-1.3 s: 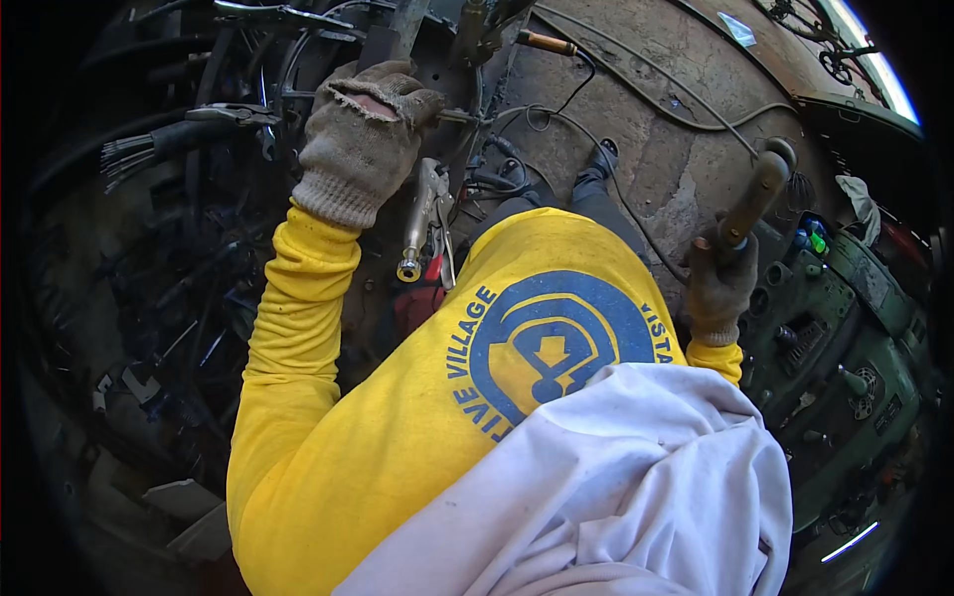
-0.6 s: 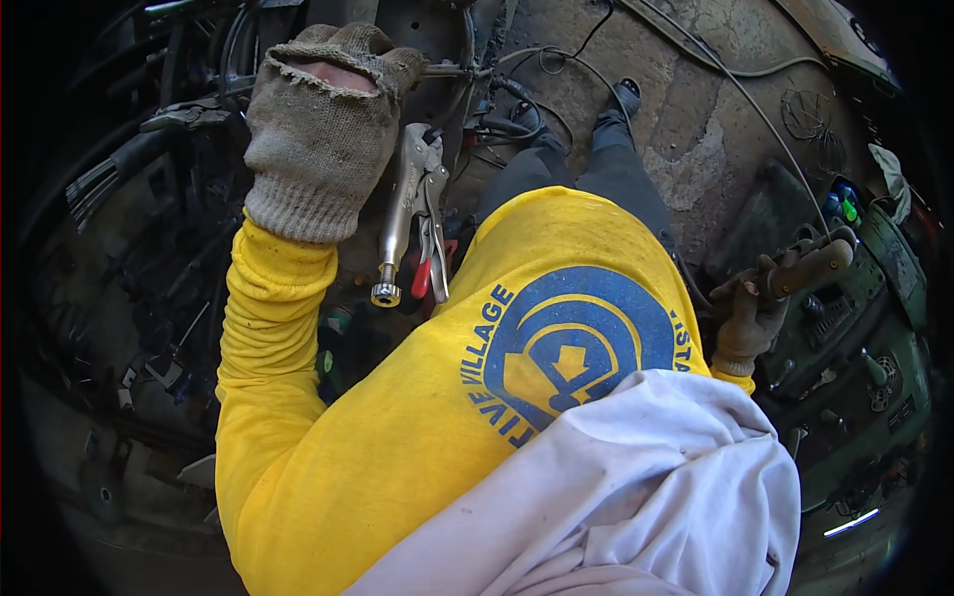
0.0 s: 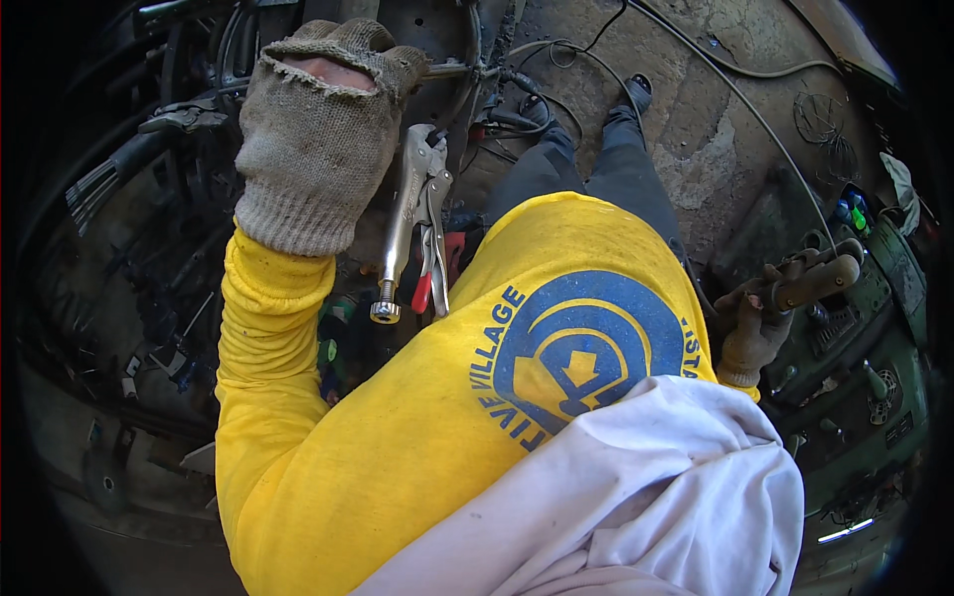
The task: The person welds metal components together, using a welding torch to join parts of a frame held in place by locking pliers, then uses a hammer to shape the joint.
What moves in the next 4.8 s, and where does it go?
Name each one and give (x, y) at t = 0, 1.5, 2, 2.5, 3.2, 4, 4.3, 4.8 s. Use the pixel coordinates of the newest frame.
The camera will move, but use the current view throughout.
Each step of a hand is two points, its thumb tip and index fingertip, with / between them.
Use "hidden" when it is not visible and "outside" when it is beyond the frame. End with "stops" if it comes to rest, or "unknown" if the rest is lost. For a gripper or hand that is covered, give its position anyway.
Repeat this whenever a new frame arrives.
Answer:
welding electrode holder with rod: (802, 286) (795, 279) (793, 285) (790, 282) (791, 278) (791, 274) (783, 270) (782, 271)
left hand: (381, 86)/(402, 53) (396, 93)/(427, 59) (398, 92)/(429, 60) (400, 92)/(432, 59) (397, 88)/(433, 58) (399, 84)/(428, 56) stops
right hand: (749, 292)/(769, 263) (742, 285)/(761, 259) (737, 295)/(757, 263) (732, 296)/(756, 263) (732, 294)/(753, 258) (730, 292)/(752, 257) stops

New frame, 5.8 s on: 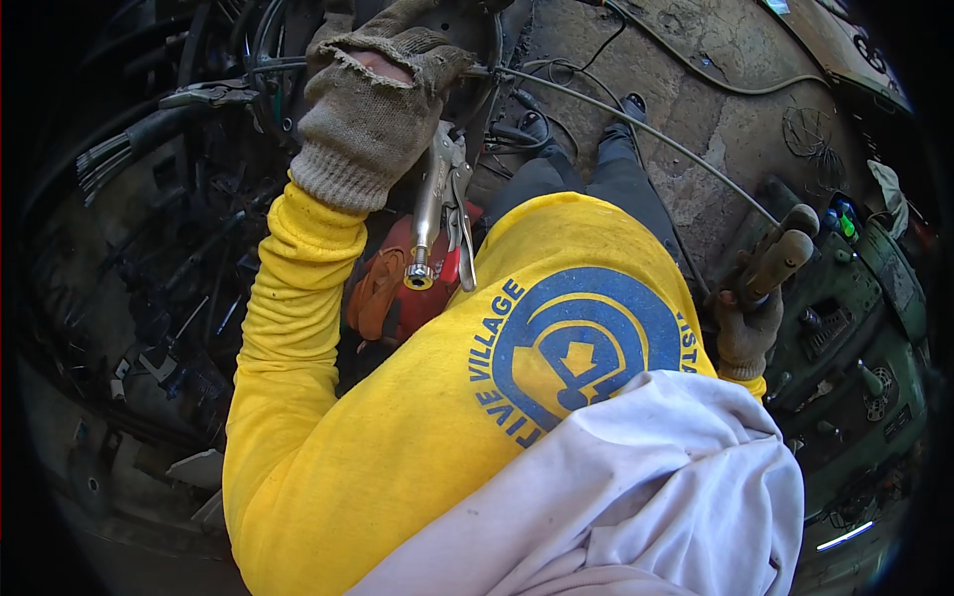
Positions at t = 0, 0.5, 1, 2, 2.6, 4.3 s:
welding electrode holder with rod: (775, 265) (772, 261) (773, 264) (833, 218) (839, 215) (853, 250)
left hand: (426, 86)/(447, 59) (436, 84)/(463, 46) (442, 81)/(463, 42) (426, 97)/(450, 58) (433, 94)/(447, 58) (435, 83)/(432, 63)
right hand: (723, 288)/(739, 257) (719, 289)/(737, 255) (719, 290)/(741, 261) (784, 278)/(797, 231) (792, 275)/(805, 226) (793, 297)/(811, 254)

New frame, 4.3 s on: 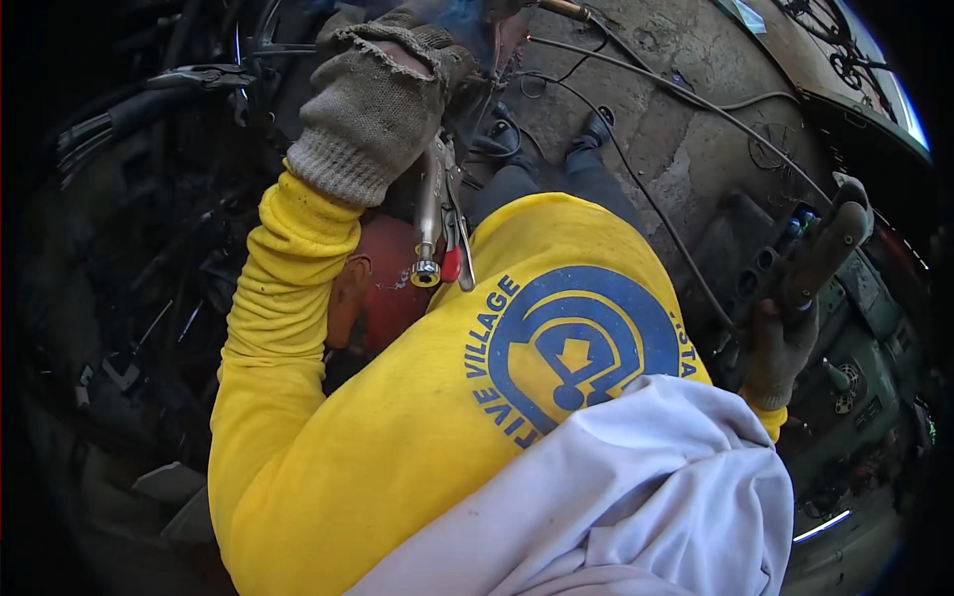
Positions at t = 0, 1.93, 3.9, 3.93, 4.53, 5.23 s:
left hand: (430, 85)/(428, 64) (444, 70)/(452, 44) (468, 61)/(477, 41) (473, 60)/(484, 40) (469, 68)/(497, 43) (474, 65)/(475, 33)
right hand: (765, 297)/(780, 258) (766, 297)/(775, 262) (763, 311)/(774, 276) (762, 312)/(773, 279) (760, 311)/(771, 277) (770, 317)/(788, 278)

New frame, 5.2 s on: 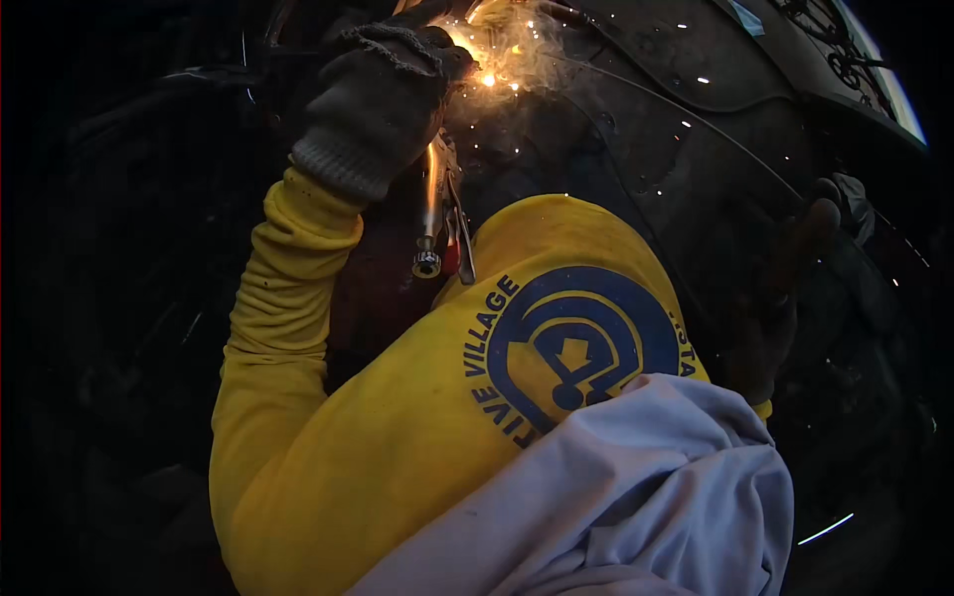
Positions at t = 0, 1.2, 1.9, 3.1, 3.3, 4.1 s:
welding electrode holder with rod: (797, 250) (821, 257) hidden hidden hidden hidden
left hand: (442, 80)/(442, 52) (436, 68)/(463, 49) (354, 92)/(355, 40) (477, 309)/(458, 308) (475, 298)/(450, 291) (327, 233)/(306, 220)
right hand: (739, 298)/(758, 261) (773, 282)/(776, 254) unknown

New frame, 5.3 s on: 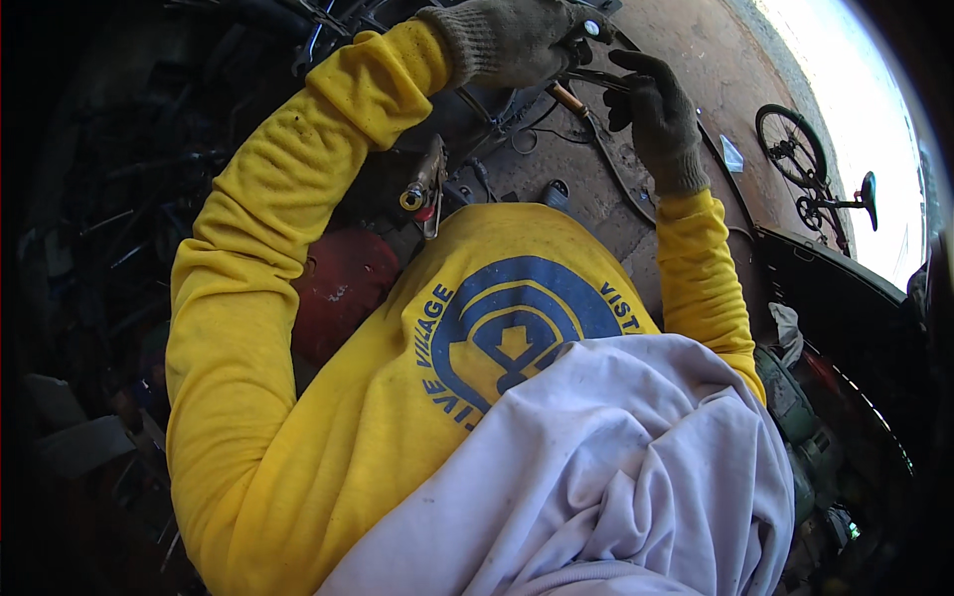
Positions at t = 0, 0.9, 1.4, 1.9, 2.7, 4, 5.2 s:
dark worn locking pliers: (587, 54) (573, 40) (528, 41) (486, 45) (530, 67) (516, 67) (504, 66)
left hand: (562, 43)/(604, 20) outside (571, 14)/(575, 11) (531, 47)/(530, 22) (400, 65)/(447, 59) (427, 85)/(465, 67) (415, 78)/(449, 64)
right hand: (633, 77)/(613, 66) (590, 15)/outside outside (570, 0)/outside (598, 40)/(600, 16) (611, 29)/(596, 25) (545, 18)/(534, 8)

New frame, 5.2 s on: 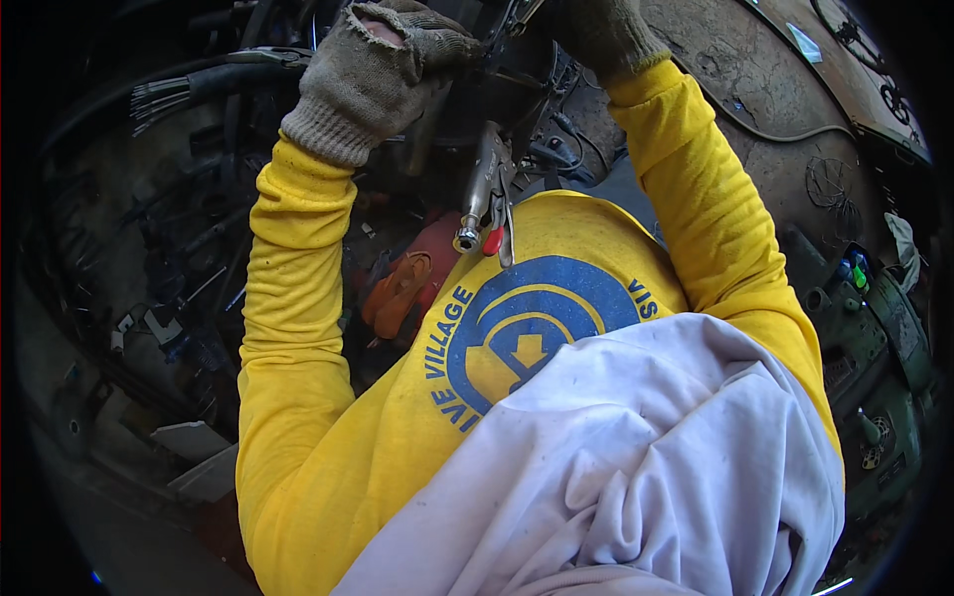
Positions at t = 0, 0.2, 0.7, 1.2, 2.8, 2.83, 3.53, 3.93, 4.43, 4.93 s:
dark worn locking pliers: (519, 16) (516, 17) (511, 18) outside (546, 0) outside hidden hidden hidden (516, 15)
left hand: (429, 66)/(457, 37) (422, 69)/(452, 40) (419, 72)/(445, 34) (563, 3)/outside outside outside (534, 14)/outside (536, 19)/outside (511, 13)/outside (384, 70)/(417, 35)

